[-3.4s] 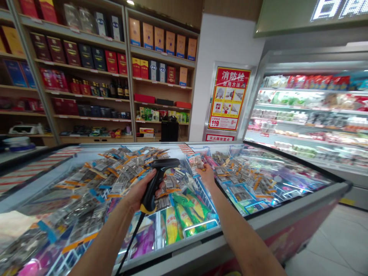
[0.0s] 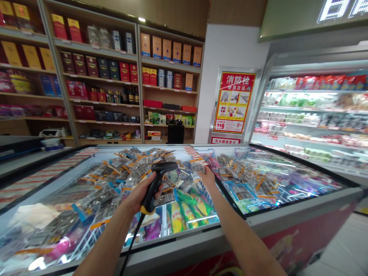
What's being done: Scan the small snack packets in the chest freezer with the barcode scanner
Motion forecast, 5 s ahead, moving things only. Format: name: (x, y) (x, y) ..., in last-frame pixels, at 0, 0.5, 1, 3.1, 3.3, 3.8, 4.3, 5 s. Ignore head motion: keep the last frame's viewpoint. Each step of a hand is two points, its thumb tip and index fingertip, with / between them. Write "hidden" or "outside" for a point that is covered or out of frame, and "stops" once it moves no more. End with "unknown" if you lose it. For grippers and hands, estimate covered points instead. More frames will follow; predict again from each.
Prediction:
black and yellow barcode scanner: (156, 182) (164, 181) (154, 183) (163, 183) (163, 183) (147, 186) (145, 186) (160, 184)
clear snack packet with orange edge: hidden hidden hidden (216, 164) (226, 167) hidden hidden hidden
left hand: (157, 174)/(161, 182) (165, 173)/(171, 180) (156, 175)/(160, 182) (165, 175)/(168, 184) (163, 175)/(167, 184) (149, 177)/(153, 186) (146, 178)/(150, 187) (162, 176)/(166, 184)

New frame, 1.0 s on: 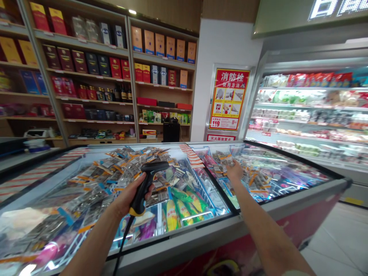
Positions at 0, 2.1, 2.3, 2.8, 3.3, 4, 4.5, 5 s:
black and yellow barcode scanner: (146, 182) (155, 183) (155, 182) (138, 186) (136, 187) (152, 183) stops
clear snack packet with orange edge: hidden (210, 162) (220, 164) hidden hidden hidden hidden hidden
clear snack packet with blue edge: hidden hidden hidden hidden hidden (188, 168) (184, 170) (180, 165)
left hand: (148, 174)/(152, 182) (157, 175)/(161, 183) (156, 174)/(160, 183) (141, 177)/(145, 186) (137, 178)/(142, 187) (154, 175)/(158, 183) (154, 175)/(158, 184) (150, 176)/(155, 185)
right hand: (228, 165)/(232, 161) (211, 163)/(214, 161) (220, 165)/(220, 163) (179, 170)/(181, 177) (173, 172)/(173, 169) (193, 163)/(194, 160) (180, 175)/(185, 175) (179, 171)/(182, 169)

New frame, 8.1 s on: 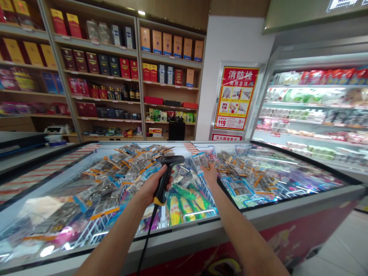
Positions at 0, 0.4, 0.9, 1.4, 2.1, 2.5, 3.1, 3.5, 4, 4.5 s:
black and yellow barcode scanner: (166, 175) (155, 177) (135, 181) (132, 183) (160, 176) (158, 176) (126, 182) (125, 183) (158, 174) (158, 173)
clear snack packet with blue edge: (201, 161) (218, 162) hidden hidden hidden hidden hidden hidden hidden hidden
clear snack packet with dark filling: hidden hidden hidden (153, 186) (192, 162) (215, 160) hidden hidden hidden hidden
clear snack packet with blue edge: hidden hidden hidden hidden hidden hidden (142, 191) (153, 179) (193, 160) (219, 158)
left hand: (166, 167)/(172, 174) (156, 168)/(162, 174) (136, 173)/(142, 179) (133, 175)/(139, 181) (161, 168)/(166, 174) (159, 168)/(163, 176) (125, 175)/(133, 180) (125, 175)/(133, 181) (159, 167)/(164, 174) (158, 165)/(164, 170)
right hand: (202, 166)/(204, 164) (221, 164)/(223, 159) (172, 173)/(175, 169) (158, 182)/(159, 176) (194, 166)/(195, 165) (220, 162)/(220, 158) (158, 177)/(163, 181) (155, 182)/(160, 177) (193, 166)/(196, 165) (219, 159)/(223, 156)

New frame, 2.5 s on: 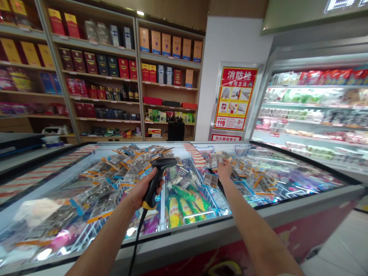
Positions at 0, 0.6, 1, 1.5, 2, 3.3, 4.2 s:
black and yellow barcode scanner: (156, 178) (124, 184) (123, 185) (157, 175) (157, 174) (149, 170) (161, 172)
clear snack packet with blue edge: hidden (141, 193) (152, 180) (192, 161) (219, 158) hidden hidden
clear snack packet with orange edge: hidden hidden hidden hidden hidden (186, 160) (199, 159)
left hand: (157, 170)/(162, 177) (123, 177)/(131, 182) (123, 177)/(131, 183) (158, 169)/(163, 176) (157, 166)/(163, 172) (149, 164)/(154, 170) (162, 164)/(169, 171)
right hand: (219, 163)/(219, 159) (157, 179)/(162, 182) (154, 184)/(159, 179) (193, 167)/(196, 166) (219, 159)/(223, 156) (187, 165)/(191, 159) (199, 166)/(204, 160)

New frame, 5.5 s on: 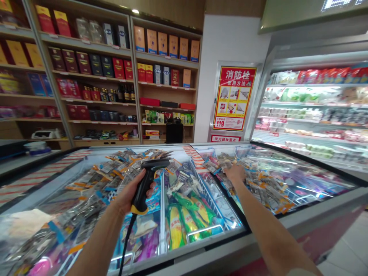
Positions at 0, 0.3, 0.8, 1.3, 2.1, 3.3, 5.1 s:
black and yellow barcode scanner: (147, 180) (138, 184) (140, 184) (150, 188) (147, 186) (83, 196) (162, 199)
clear snack packet with orange edge: hidden hidden (177, 168) (189, 166) (208, 163) hidden hidden
left hand: (147, 171)/(154, 178) (139, 175)/(145, 182) (141, 175)/(149, 182) (152, 179)/(157, 188) (148, 177)/(155, 184) (83, 186)/(92, 194) (161, 188)/(168, 197)
right hand: (225, 167)/(231, 166) (182, 164)/(186, 167) (184, 172)/(182, 164) unknown

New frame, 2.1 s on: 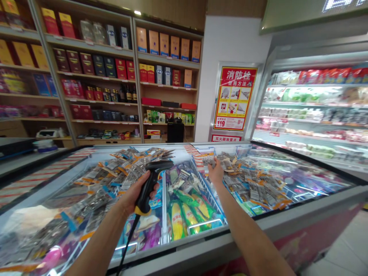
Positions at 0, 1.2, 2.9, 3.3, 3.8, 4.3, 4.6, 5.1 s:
black and yellow barcode scanner: (151, 181) (93, 189) (165, 192) (164, 185) (172, 181) (170, 183) (161, 186) (145, 190)
clear snack packet with orange edge: hidden hidden (205, 176) (204, 173) (203, 168) (206, 167) (228, 160) hidden
left hand: (152, 173)/(158, 179) (92, 180)/(101, 188) (164, 183)/(170, 191) (162, 177)/(170, 184) (172, 173)/(179, 180) (172, 174)/(177, 182) (161, 177)/(166, 186) (146, 181)/(152, 188)
right hand: (210, 165)/(213, 159) (142, 161)/(150, 158) (203, 179)/(202, 172) unknown

